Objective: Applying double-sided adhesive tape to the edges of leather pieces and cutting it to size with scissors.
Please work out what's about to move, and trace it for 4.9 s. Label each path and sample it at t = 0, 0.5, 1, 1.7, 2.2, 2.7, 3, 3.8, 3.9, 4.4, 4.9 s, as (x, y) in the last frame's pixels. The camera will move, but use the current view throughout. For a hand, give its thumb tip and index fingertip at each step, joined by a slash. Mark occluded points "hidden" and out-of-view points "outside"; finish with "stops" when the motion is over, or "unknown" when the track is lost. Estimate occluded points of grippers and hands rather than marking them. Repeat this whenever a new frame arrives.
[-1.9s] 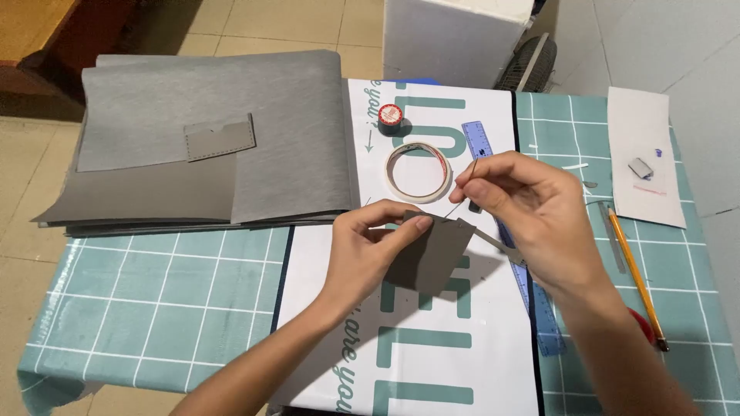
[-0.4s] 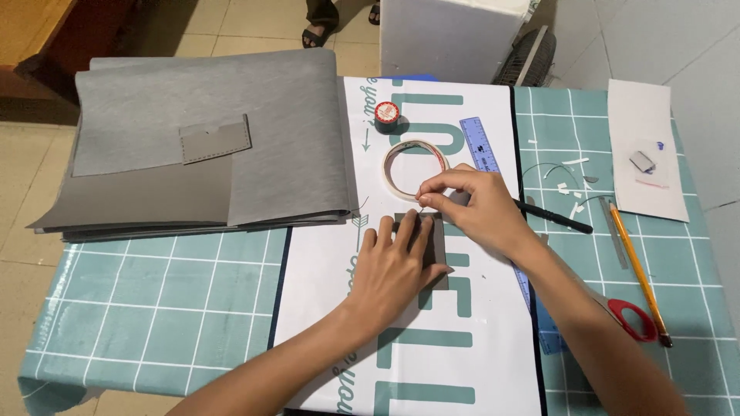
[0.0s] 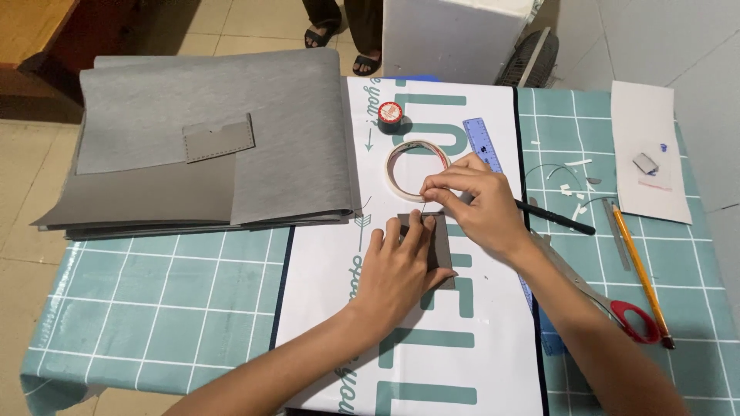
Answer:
small gray leather piece: (430, 250) (420, 258) (408, 265) stops
sewing needle with dark thread: (424, 205) (432, 211) (422, 219) (416, 222) (416, 221) (416, 215) (411, 215) (400, 213) (397, 211) (390, 207) hidden
left hand: (451, 268)/(427, 226) (426, 231)/(417, 224) (421, 227)/(420, 219) (414, 231)/(416, 224) (418, 231)/(417, 225) (412, 227)/(413, 222) (409, 224)/(408, 222) (392, 210)/(394, 208) (388, 208)/(390, 206) (380, 204)/(381, 205) (409, 227)/(408, 224)
right hand: (426, 190)/(419, 190) (435, 207)/(429, 203) (424, 219)/(421, 214) (419, 224)/(416, 219) (420, 221)/(417, 219) (421, 224)/(420, 213) (418, 251)/(417, 240) (415, 247)/(415, 230) (414, 247)/(414, 228) (415, 249)/(412, 226) (428, 228)/(416, 221)

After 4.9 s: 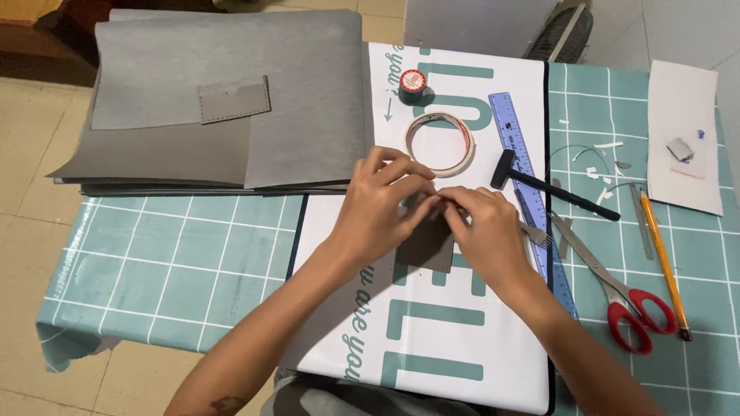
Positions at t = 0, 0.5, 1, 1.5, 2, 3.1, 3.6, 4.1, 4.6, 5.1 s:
red-handled scissors: (599, 269) (599, 269) (599, 269) (599, 269) (599, 269) (599, 269) (599, 276) (600, 277) (615, 301) (451, 266)
left hand: (432, 200)/(432, 197) (434, 194)/(436, 189) (425, 192)/(429, 192) (433, 200)/(434, 196) (435, 201)/(436, 201) (427, 196)/(433, 190) (424, 188)/(427, 173) (420, 180)/(420, 179) stops
right hand: (449, 204)/(437, 196) (444, 206)/(437, 202) (443, 213)/(441, 219) (441, 216)/(437, 211) (441, 217)/(439, 214) (443, 222)/(439, 212) (618, 334)/(640, 305) (627, 343)/(643, 291) (601, 390)/(601, 332) (462, 291)/(430, 320)

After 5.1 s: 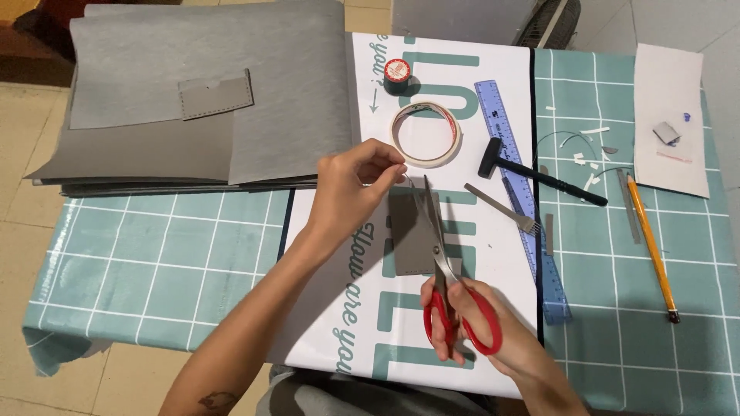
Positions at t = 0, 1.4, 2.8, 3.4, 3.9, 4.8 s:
red-handled scissors: (439, 253) (434, 237) (441, 226) (440, 224) (494, 195) (513, 210)
sewing needle with dark thread: (407, 173) (409, 175) (370, 168) stops
left hand: (403, 167)/(403, 166) (404, 172)/(403, 169) (424, 195)/(413, 198) (426, 198)/(418, 206) (426, 200)/(427, 197) (406, 162)/(409, 155)
right hand: (451, 278)/(421, 308) (440, 261)/(421, 290) (450, 251)/(431, 277) (452, 244)/(431, 271) (464, 241)/(488, 219) (414, 288)/(422, 238)

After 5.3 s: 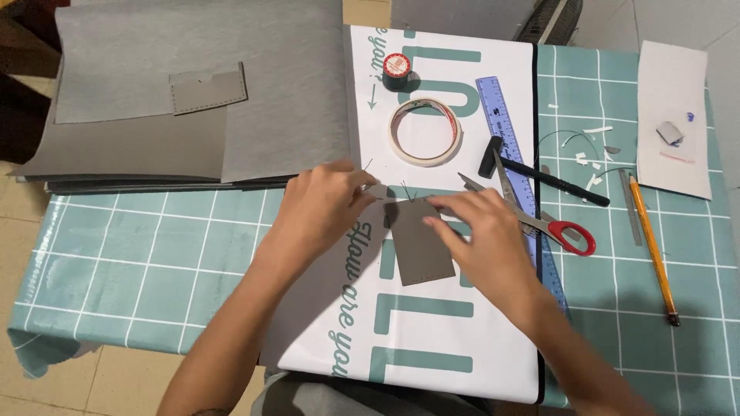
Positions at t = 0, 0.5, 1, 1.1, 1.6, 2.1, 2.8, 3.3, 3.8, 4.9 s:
left hand: (362, 198)/(369, 188) (398, 199)/(404, 189) (399, 197)/(402, 191) (399, 195)/(402, 191) (399, 195)/(394, 191) (397, 198)/(398, 192) (399, 200)/(397, 195) (402, 201)/(397, 200) (391, 195)/(388, 195) (407, 196)/(407, 191)
right hand: (432, 221)/(428, 205) (416, 203)/(412, 201) (414, 202)/(411, 199) (415, 201)/(412, 198) (414, 199)/(412, 196) (413, 197)/(411, 196) (411, 199)/(410, 196) (417, 194)/(414, 193) (422, 191)/(419, 191) (420, 195)/(420, 190)

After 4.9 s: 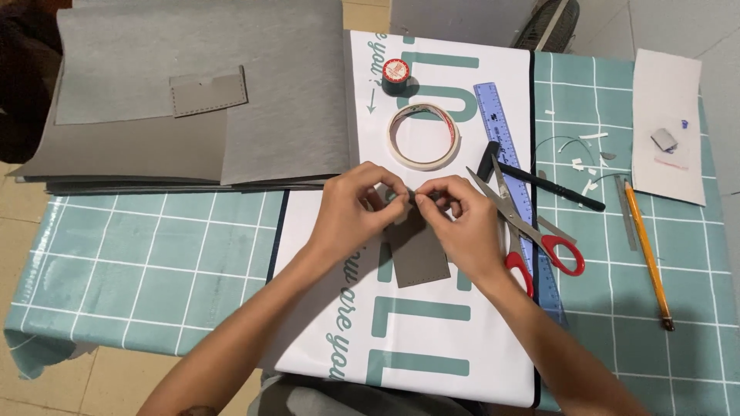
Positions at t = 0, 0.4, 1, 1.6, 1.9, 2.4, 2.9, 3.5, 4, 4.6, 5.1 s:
small gray leather piece: (417, 245) (421, 247) (424, 250) (431, 232) (432, 235) (424, 258) (416, 269) stops
red-handled scissors: (510, 213) (510, 213) (510, 213) (510, 213) (510, 213) (510, 213) (510, 213) (510, 213) (510, 213) (510, 213) (513, 239)
left hand: (405, 201)/(405, 196) (407, 201)/(407, 196) (411, 196)/(416, 190) (419, 173)/(425, 167) (419, 173)/(422, 152) (414, 193)/(412, 187) (407, 209)/(407, 204) (402, 208)/(404, 203) (403, 209)/(404, 204) (402, 208)/(403, 203) (402, 208)/(401, 212)
right hand: (418, 200)/(418, 196) (415, 200)/(417, 192) (415, 195)/(417, 184) (427, 174)/(422, 161) (427, 175)/(420, 165) (409, 199)/(413, 185) (406, 203)/(407, 199) (407, 205)/(407, 198) (411, 210)/(408, 201) (474, 242)/(477, 220) (501, 277)/(545, 252)

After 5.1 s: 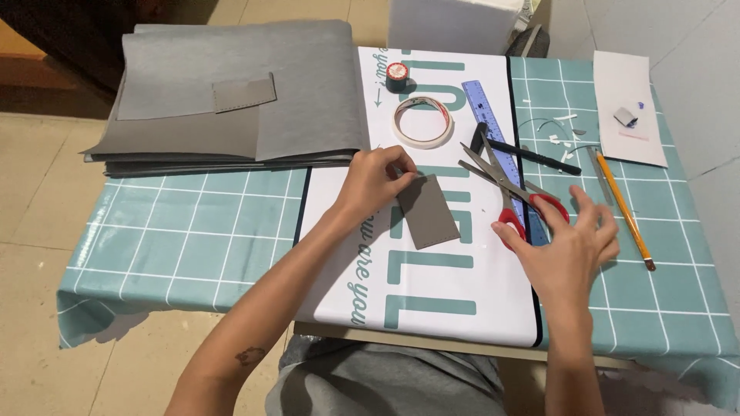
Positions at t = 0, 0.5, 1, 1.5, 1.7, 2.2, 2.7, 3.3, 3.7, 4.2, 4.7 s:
small gray leather piece: (428, 213) (427, 212) (430, 219) (432, 180) (436, 184) (456, 200) (436, 195) stops
red-handled scissors: (502, 181) (503, 180) (512, 104) stops
small black hammer: (527, 155) (527, 155) (522, 150) (518, 92) (514, 95) (532, 133) (521, 116) stops
left hand: (410, 174)/(410, 176) (412, 179)/(414, 177) (433, 189)/(436, 188) (431, 163)/(433, 158) (438, 172)/(442, 167) (466, 203)/(467, 201) (433, 167)/(426, 169) (413, 156)/(411, 167) (412, 158)/(415, 168) (435, 167)/(448, 178) (406, 145)/(403, 146)
right hand: (497, 227)/(533, 204) (509, 223)/(535, 199) (531, 156)/(538, 147) (529, 107)/(534, 102) (527, 111)/(530, 106) (555, 163)/(555, 151) (551, 145)/(549, 136) (497, 185)/(519, 172) (476, 189)/(489, 171) (459, 166)/(473, 166) (481, 167)/(475, 164)

